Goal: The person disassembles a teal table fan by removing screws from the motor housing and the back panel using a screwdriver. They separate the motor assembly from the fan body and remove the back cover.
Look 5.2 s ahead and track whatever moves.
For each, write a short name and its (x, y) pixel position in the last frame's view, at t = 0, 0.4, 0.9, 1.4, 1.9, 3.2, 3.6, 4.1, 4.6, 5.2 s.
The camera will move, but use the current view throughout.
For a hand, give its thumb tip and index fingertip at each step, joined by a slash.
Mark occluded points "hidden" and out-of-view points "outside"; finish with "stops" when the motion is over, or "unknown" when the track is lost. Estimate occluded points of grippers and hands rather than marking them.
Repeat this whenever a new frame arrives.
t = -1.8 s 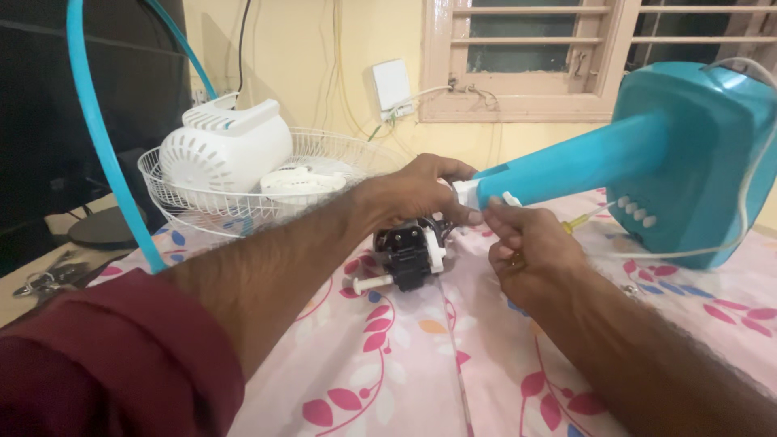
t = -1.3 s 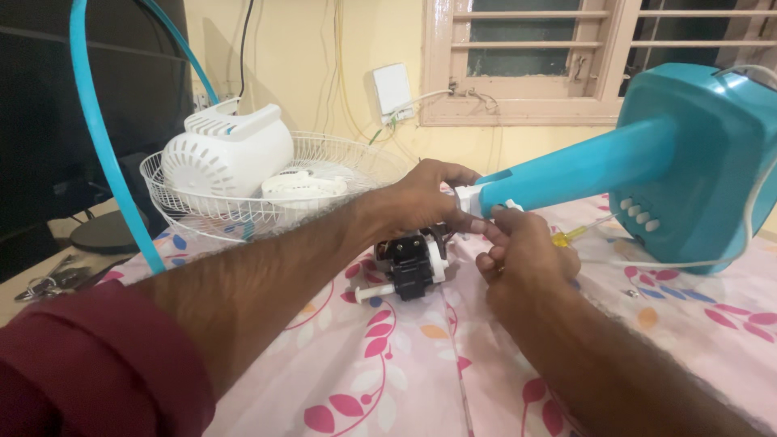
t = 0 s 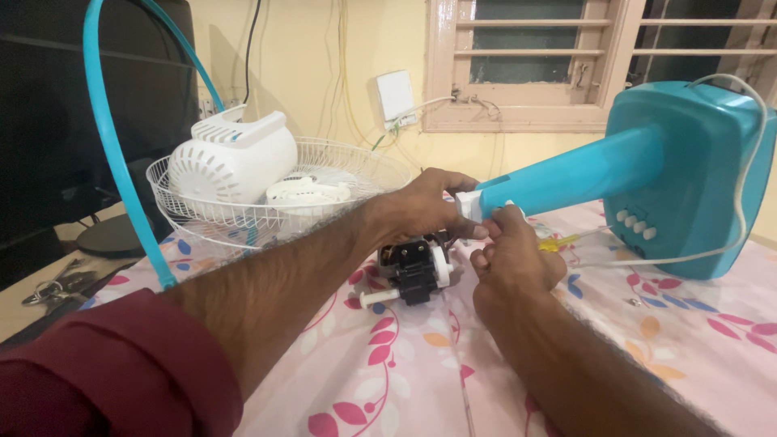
teal fan stand with black-bottomed base: (653, 175) (653, 175) (653, 175) (653, 175) (653, 175) (634, 171) (640, 165) (641, 168) (651, 176) (653, 172)
yellow-handled screwdriver: (554, 244) (560, 244) (554, 247) (591, 249) (689, 239) (499, 239) (583, 239) (637, 210) (615, 200) (624, 198)
left hand: (483, 237)/(478, 194) (482, 238)/(478, 192) (482, 238)/(475, 191) (484, 237)/(474, 195) (480, 236)/(475, 196) (476, 204)/(470, 213) (476, 210)/(472, 216) (479, 211)/(472, 209) (476, 220)/(480, 208) (472, 213)/(475, 215)
right hand: (504, 206)/(507, 224) (499, 208)/(503, 215) (502, 212)/(505, 222) (519, 244)/(532, 247) (632, 295)/(648, 278) (499, 212)/(485, 210) (570, 259)/(565, 271) (630, 237)/(629, 244) (565, 164)/(563, 178) (563, 169)/(569, 177)

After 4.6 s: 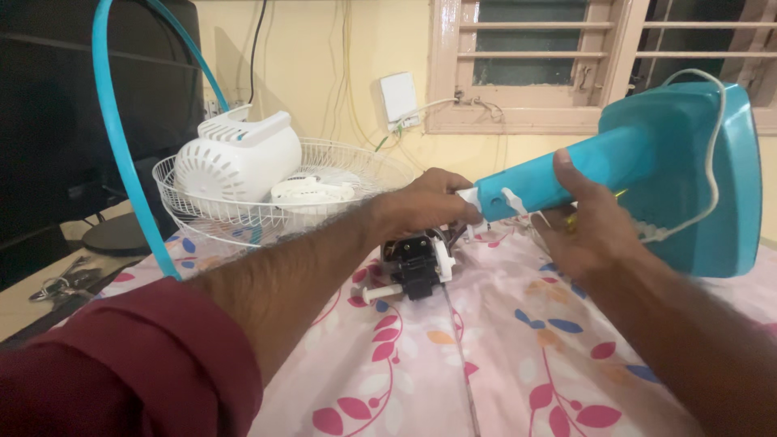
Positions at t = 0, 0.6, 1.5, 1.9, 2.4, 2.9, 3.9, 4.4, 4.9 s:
black fan motor assembly: (418, 260) (414, 257) (414, 260) (415, 263) (421, 258) (415, 243) (415, 234) (415, 241) (418, 249)
yellow-handled screwdriver: (614, 197) (623, 195) (629, 196) (622, 190) (625, 186) hidden hidden hidden (555, 159)
left hand: (475, 218)/(479, 206) (472, 211)/(475, 213) (473, 211)/(475, 210) (469, 208)/(451, 198) (442, 301)/(417, 222) (425, 259)/(430, 233) (431, 241)/(431, 237) (431, 263)/(418, 222) (456, 211)/(405, 226)
right hand: (564, 161)/(562, 176) (562, 166)/(569, 175) (560, 163)/(565, 165) (553, 164)/(582, 184) (549, 159)/(582, 187) (539, 159)/(534, 174) (553, 165)/(551, 189) (538, 187)/(529, 213) (536, 182)/(535, 185)

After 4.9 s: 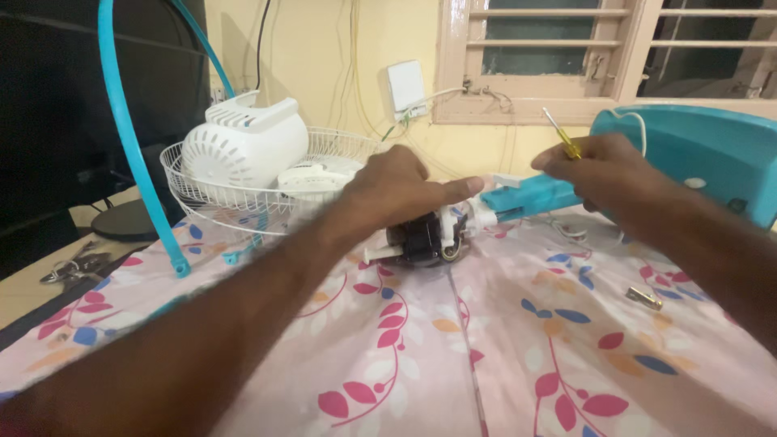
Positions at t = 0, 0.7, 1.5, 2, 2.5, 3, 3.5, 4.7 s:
yellow-handled screwdriver: (567, 144) (525, 157) (514, 158) (501, 156) (523, 152) (508, 153) (528, 147) (517, 145)
left hand: (465, 196)/(411, 211) (473, 222)/(477, 204) (474, 216)/(466, 211) (476, 216)/(468, 201) (478, 215)/(467, 208) (476, 219)/(468, 199) stops
right hand: (547, 167)/(545, 172) (508, 186)/(491, 181) (511, 180)/(492, 172) (492, 177)/(502, 181) (512, 176)/(494, 179) (494, 178)/(489, 174) (510, 174)/(500, 178) (513, 179)/(498, 176)

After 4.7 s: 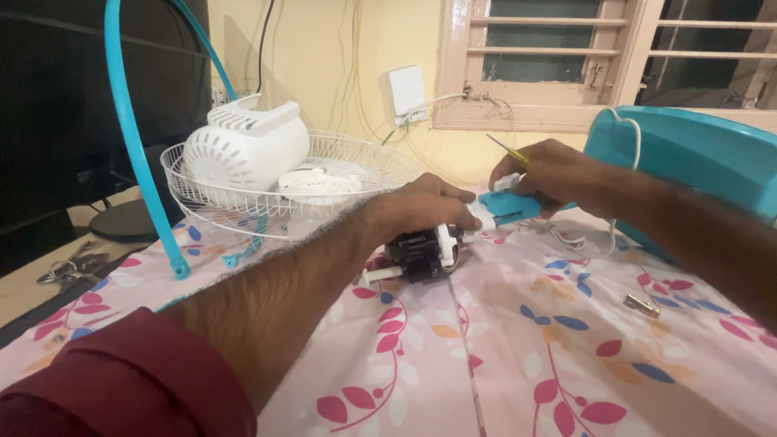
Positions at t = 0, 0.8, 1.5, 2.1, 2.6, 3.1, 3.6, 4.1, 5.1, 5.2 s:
teal fan stand with black-bottomed base: (663, 178) (655, 184) (677, 180) (689, 197) (687, 189) (696, 172) (696, 161) (707, 166) (749, 198) (738, 196)
black fan motor assembly: (426, 251) (424, 254) (419, 248) (423, 258) (419, 253) (421, 255) (445, 261) (446, 254) (453, 209) (452, 213)
yellow-handled screwdriver: (517, 157) (603, 179) (619, 167) (618, 191) (614, 185) (619, 190) (621, 193) (631, 190) stops
left hand: (474, 228)/(471, 203) (470, 228)/(469, 202) (464, 215)/(455, 195) (474, 227)/(460, 218) (472, 223)/(462, 230) (477, 223)/(459, 228) (464, 311)/(443, 232) (465, 289)/(446, 220) (425, 240)/(439, 205) (418, 244)/(422, 211)
right hand: (512, 189)/(497, 186) (562, 184)/(573, 199) (562, 154)/(560, 173) (564, 173)/(562, 187) (559, 165)/(559, 175) (562, 170)/(579, 187) (562, 178)/(587, 195) (572, 172)/(605, 182) (578, 174)/(588, 192) (576, 176)/(598, 193)

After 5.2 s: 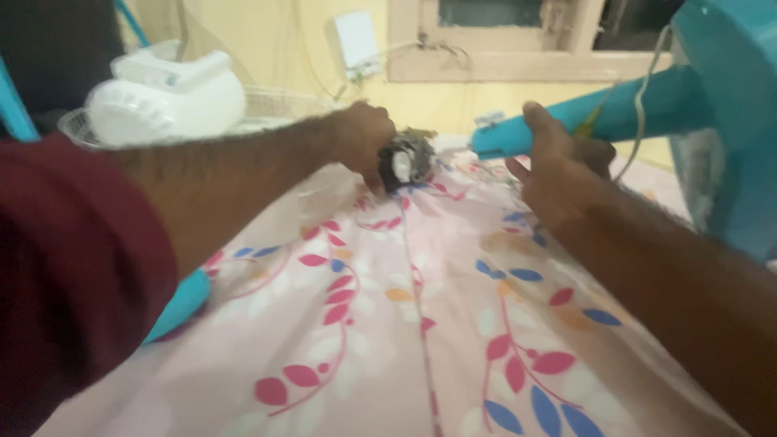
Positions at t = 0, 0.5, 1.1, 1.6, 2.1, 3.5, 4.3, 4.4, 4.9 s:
teal fan stand with black-bottomed base: (698, 115) (644, 118) (607, 164) (462, 150) (443, 184) (533, 140) (502, 143) (486, 145) (483, 162)
yellow-handled screwdriver: (588, 125) hidden hidden (390, 220) (666, 183) (689, 111) (659, 109) (643, 105) (634, 127)
left hand: (370, 197)/(373, 161) (549, 152)/(538, 145) (554, 83)/(506, 83) (346, 34)/(362, 61) (376, 127)/(331, 107) (281, 235)/(286, 195) (442, 347)/(429, 281) (457, 394)/(469, 348) (345, 118)/(341, 122)
right hand: (532, 109)/(554, 128) (519, 127)/(553, 146) (393, 138)/(395, 143) (362, 290)/(344, 317) (566, 219)/(573, 231) (619, 104)/(599, 136) (595, 97)/(571, 139) (582, 107)/(572, 154) (569, 123)/(563, 155)

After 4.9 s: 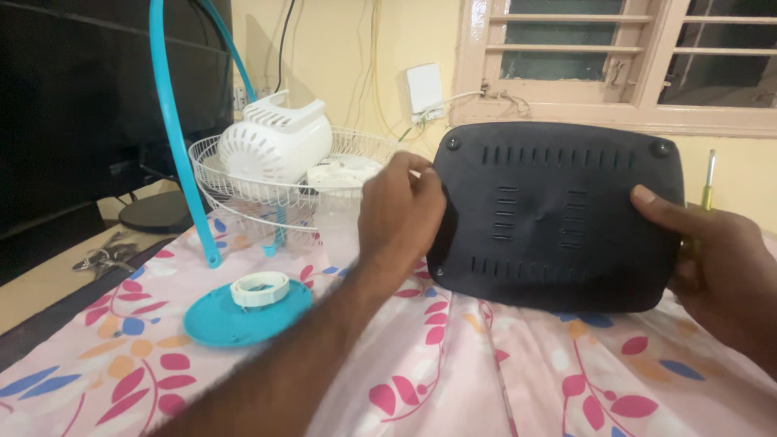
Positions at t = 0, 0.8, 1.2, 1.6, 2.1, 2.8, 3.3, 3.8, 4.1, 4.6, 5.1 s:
teal fan stand with black-bottomed base: (554, 216) (552, 213) (549, 215) (549, 213) (549, 214) (547, 217) (549, 218) (550, 215) (557, 218) (553, 216) (537, 204)
yellow-handled screwdriver: (708, 194) (692, 196) (690, 199) (691, 198) (687, 199) (683, 202) (686, 204) (685, 199) (696, 199) (690, 203) (679, 215)
white plastic ring nut: (260, 289) (260, 289) (260, 289) (260, 289) (258, 286) (242, 270) (250, 288) stops
translucent plastic piece: (340, 231) (340, 231) (318, 238) (303, 243) (300, 236) stops
left hand: (433, 171)/(426, 173) (457, 201)/(437, 201) (428, 207)/(404, 215) (360, 171)/(354, 187) (253, 290)/(256, 262) (222, 264)/(238, 241) (278, 199)/(281, 178) (504, 161)/(454, 141) (498, 202)/(461, 203) (500, 201)/(451, 203) (471, 173)/(440, 183)
right hand: (640, 187)/(632, 214) (643, 187)/(632, 230) (641, 185)/(618, 224) (640, 184)/(617, 217) (642, 185)/(612, 219) (638, 188)/(615, 225) (640, 187)/(614, 227) (644, 187)/(621, 230) (657, 185)/(628, 230) (654, 195)/(643, 251) (626, 215)/(621, 227)

